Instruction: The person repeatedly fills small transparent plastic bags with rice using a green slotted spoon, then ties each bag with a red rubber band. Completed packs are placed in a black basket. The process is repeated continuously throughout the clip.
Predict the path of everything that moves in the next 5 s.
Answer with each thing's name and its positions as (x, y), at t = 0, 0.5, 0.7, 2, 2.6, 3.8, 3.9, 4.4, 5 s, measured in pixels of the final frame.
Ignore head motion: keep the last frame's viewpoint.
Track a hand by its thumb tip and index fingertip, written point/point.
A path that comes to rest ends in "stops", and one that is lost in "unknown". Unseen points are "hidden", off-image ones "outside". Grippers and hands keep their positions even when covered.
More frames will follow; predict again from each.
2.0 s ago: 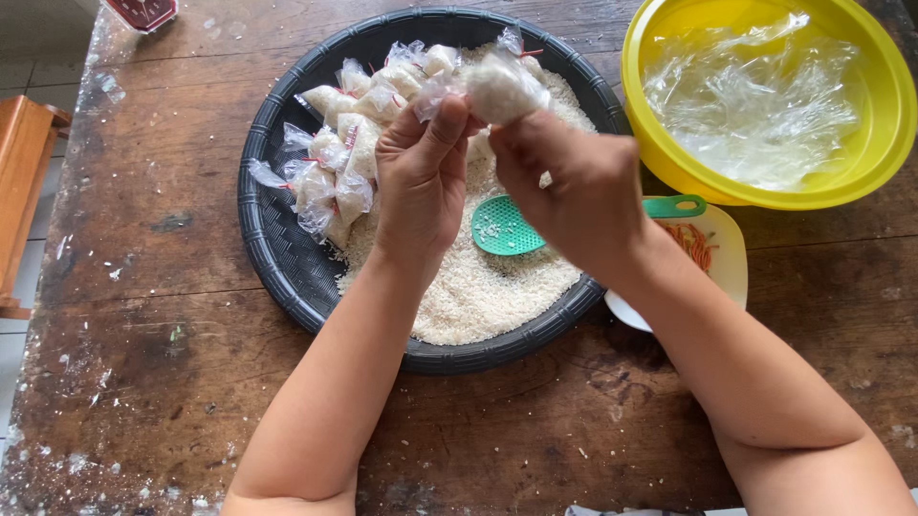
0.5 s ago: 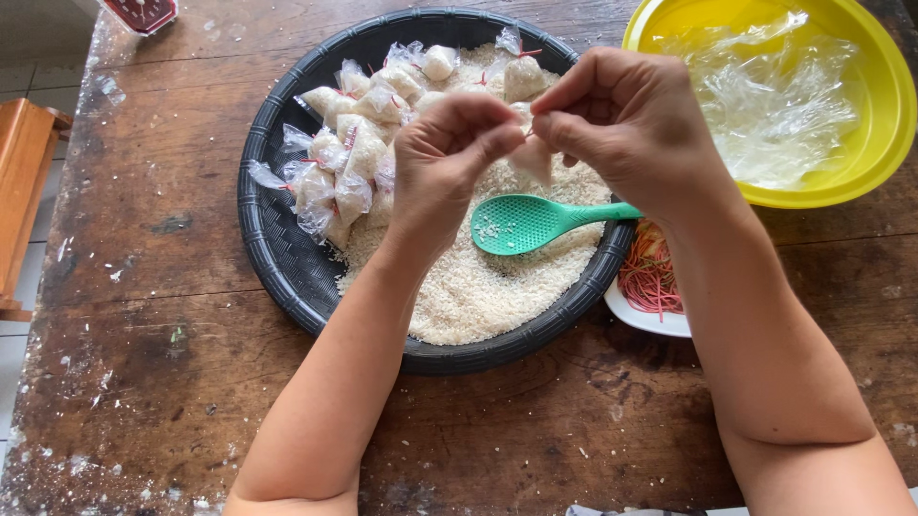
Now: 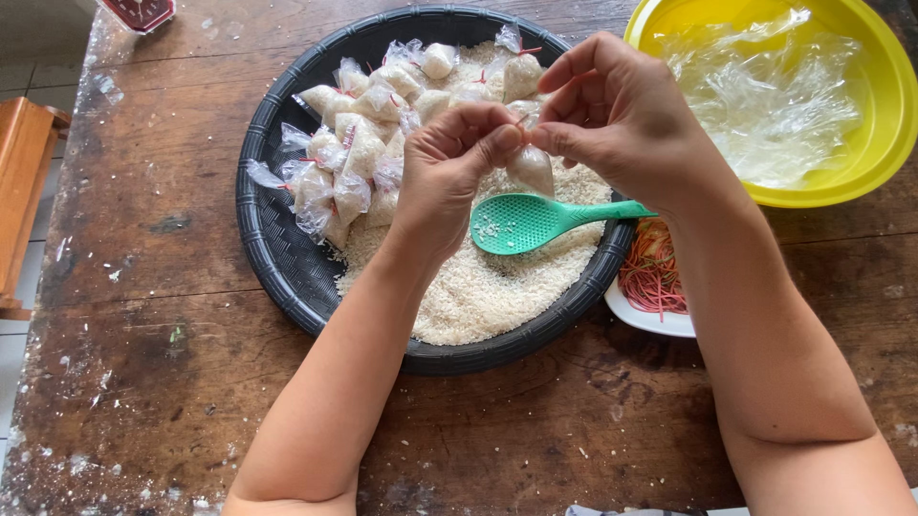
small clear plastic rice bag: (529, 161) (527, 193) (523, 197) (516, 176) (521, 179) (519, 155) stops
red rubber band: (525, 133) (535, 147) (536, 159) (515, 135) (514, 132) (537, 145) stops
left hand: (510, 137)/(513, 129) (528, 158)/(531, 143) (525, 157)/(530, 144) (509, 142)/(515, 130) (511, 138)/(516, 127) (426, 92)/(434, 90) (426, 92)/(429, 93) (449, 132)/(443, 100) (559, 191)/(536, 115)
right hand: (535, 135)/(542, 91) (544, 140)/(557, 96) (535, 135)/(541, 94) (520, 149)/(523, 137) (514, 140)/(540, 133) (550, 125)/(553, 111) (608, 95)/(607, 75) (667, 106)/(654, 91) (582, 126)/(577, 89)

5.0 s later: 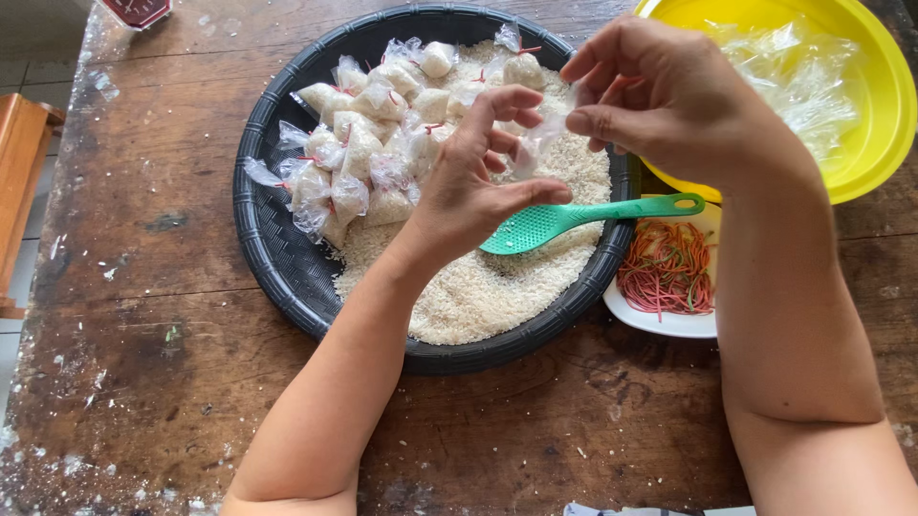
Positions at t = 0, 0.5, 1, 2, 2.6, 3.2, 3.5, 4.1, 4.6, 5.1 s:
green slotted spoon: (552, 219) (552, 219) (552, 219) (460, 259) (526, 191) (598, 149) (665, 123) (613, 114) (599, 169) (592, 151)
small clear plastic rice bag: (552, 126) (514, 152) (510, 162) (463, 79) (476, 87) (503, 150) (521, 155) (511, 174) (499, 182) (503, 174)
left hand: (559, 191)/(537, 114) (506, 112)/(503, 126) (513, 150)/(512, 152) (439, 80)/(437, 89) (455, 92)/(452, 100) (484, 124)/(491, 122) (500, 142)/(512, 138) (502, 149)/(508, 152) (484, 157)/(484, 155) (494, 141)/(486, 158)
right hand: (583, 125)/(578, 88) (546, 133)/(537, 106) (529, 154)/(504, 117) (490, 268)/(483, 261) (555, 194)/(541, 194) (615, 175)/(598, 126) (685, 160)/(673, 97) (639, 142)/(625, 86) (630, 172)/(606, 149) (609, 175)/(593, 132)

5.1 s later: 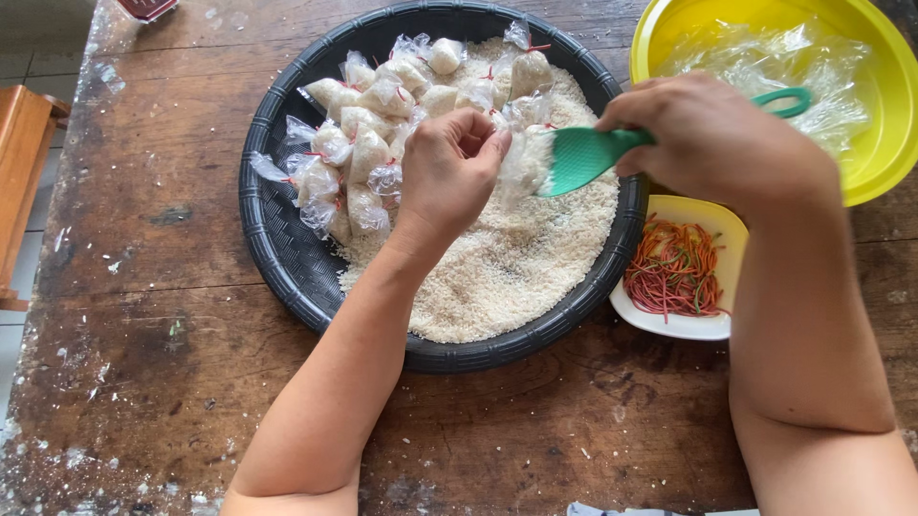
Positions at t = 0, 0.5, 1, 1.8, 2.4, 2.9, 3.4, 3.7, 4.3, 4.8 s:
green slotted spoon: (602, 149) (655, 108) (633, 154) (614, 170) (640, 110) (586, 150) (618, 93) (590, 153) (564, 180) (564, 180)
small clear plastic rice bag: (512, 172) (506, 175) (501, 182) (503, 171) (503, 178) (503, 180) (507, 181) (505, 186) (547, 187) (529, 174)
left hand: (503, 138)/(495, 155) (502, 131)/(504, 136) (499, 129)/(505, 135) (500, 131)/(504, 133) (505, 134)/(508, 135) (505, 133)/(509, 135) (507, 136)/(512, 138) (512, 138)/(515, 137) (534, 146)/(514, 114) (547, 195)/(550, 177)
right hand: (619, 174)/(603, 130) (670, 143)/(661, 85) (655, 165)/(632, 131) (634, 189)/(603, 149) (670, 120)/(654, 91) (599, 172)/(583, 136) (651, 116)/(636, 72) (617, 162)/(592, 133) (553, 161)/(569, 151) (559, 134)/(561, 97)

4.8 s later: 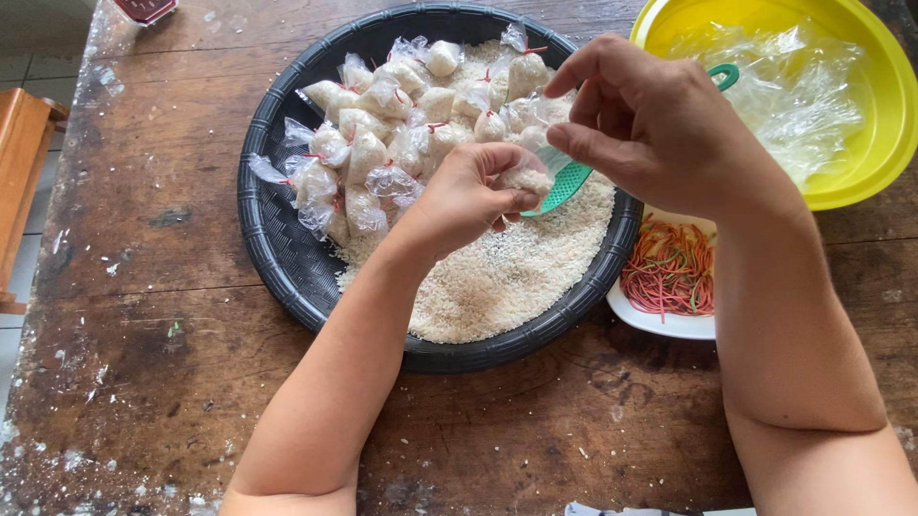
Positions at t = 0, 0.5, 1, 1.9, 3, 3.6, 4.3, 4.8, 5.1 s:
small clear plastic rice bag: (526, 175) (530, 177) (536, 187) (529, 153) (519, 147) (524, 143) (542, 166) (618, 129) (615, 132)
left hand: (545, 196)/(547, 178) (548, 200)/(547, 182) (546, 164)/(547, 163) (509, 125)/(513, 128) (502, 115)/(504, 116) (506, 116)/(507, 115) (516, 130)/(520, 123) (612, 254)/(624, 250) (646, 280)/(639, 278)
right hand: (555, 136)/(558, 99) (538, 153)/(542, 136) (531, 153)/(533, 156) (518, 137)/(525, 76) (522, 146)/(523, 92) (528, 143)/(529, 86) (525, 154)/(521, 149) (591, 98)/(600, 104) (576, 110)/(586, 109)

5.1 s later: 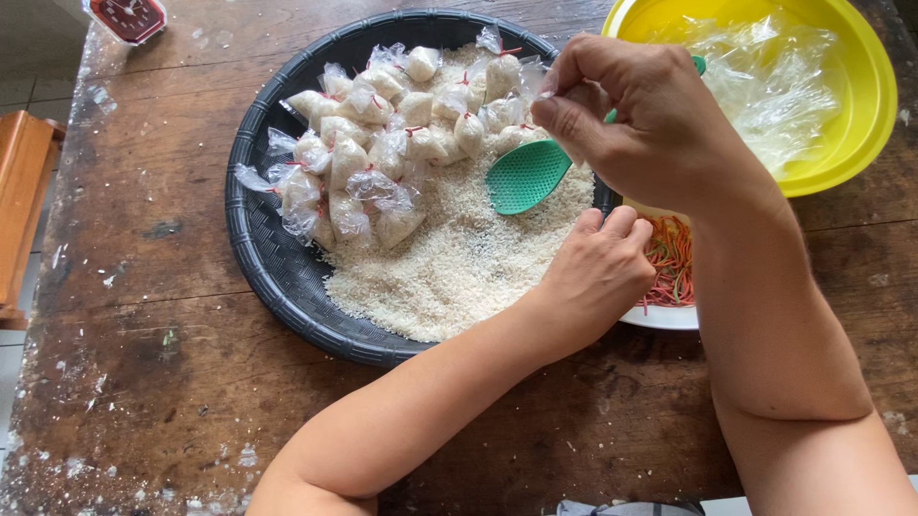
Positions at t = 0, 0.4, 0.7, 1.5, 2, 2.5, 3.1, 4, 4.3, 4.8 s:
small clear plastic rice bag: (575, 129) (585, 118) (549, 132) (521, 164) (512, 146) (490, 80) (494, 94) (502, 141) (501, 145) (496, 151)
red rubber band: hidden (632, 221) (491, 116) (502, 138) (510, 134) (475, 124) (505, 126) (502, 114) (499, 111) (494, 117)
left hand: (626, 274)/(619, 272) (616, 218)/(612, 223) (494, 120)/(492, 112) (513, 142)/(517, 136) (502, 132)/(502, 128) (441, 103)/(447, 91) (494, 118)/(494, 118) (492, 122)/(493, 107) (495, 128)/(491, 105) (489, 119)/(492, 110)
right hand: (536, 109)/(546, 107) (559, 93)/(568, 97) (530, 106)/(536, 114) (506, 125)/(507, 123) (517, 134)/(521, 127) (485, 144)/(499, 148) (521, 126)/(533, 127) (521, 119)/(527, 111) (509, 114)/(521, 93) (503, 119)/(504, 104)

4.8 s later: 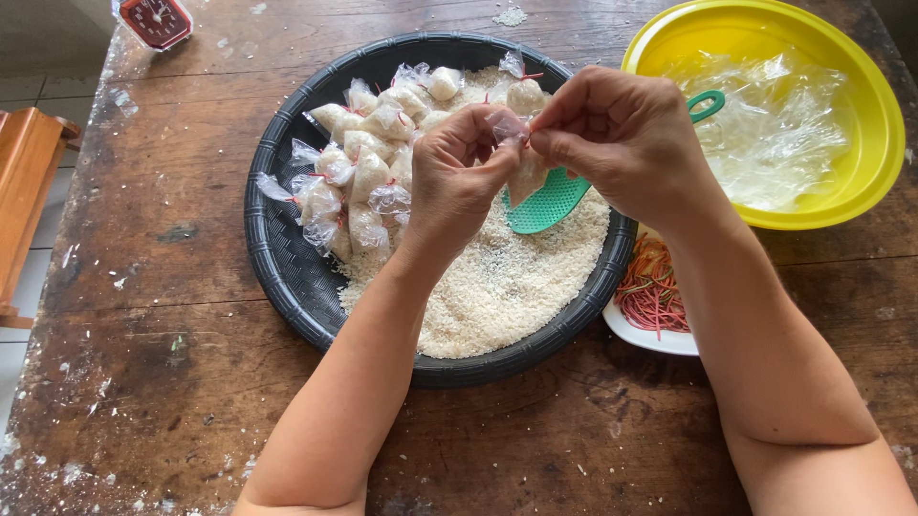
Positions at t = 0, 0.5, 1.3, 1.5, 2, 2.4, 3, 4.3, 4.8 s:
small clear plastic rice bag: (525, 172) (538, 175) (533, 196) (536, 190) (525, 177) (515, 174) (515, 182) (503, 148) (517, 147)
red rubber band: (525, 139) (535, 139) (531, 153) (530, 144) (518, 134) (511, 130) (512, 139) (488, 129) (514, 138)
left hand: (519, 141)/(523, 132) (529, 145)/(532, 137) (541, 162)/(543, 151) (531, 149)/(538, 141) (511, 134)/(515, 132) (510, 137)/(513, 127) (514, 143)/(518, 132) (482, 116)/(496, 115) (494, 118)/(484, 92)
right hand: (536, 142)/(537, 127) (542, 134)/(545, 123) (543, 146)/(565, 93) (538, 143)/(543, 116) (541, 134)/(547, 129) (522, 166)/(528, 159) (524, 157)/(528, 148) (521, 160)/(530, 155) (530, 157)/(546, 125)

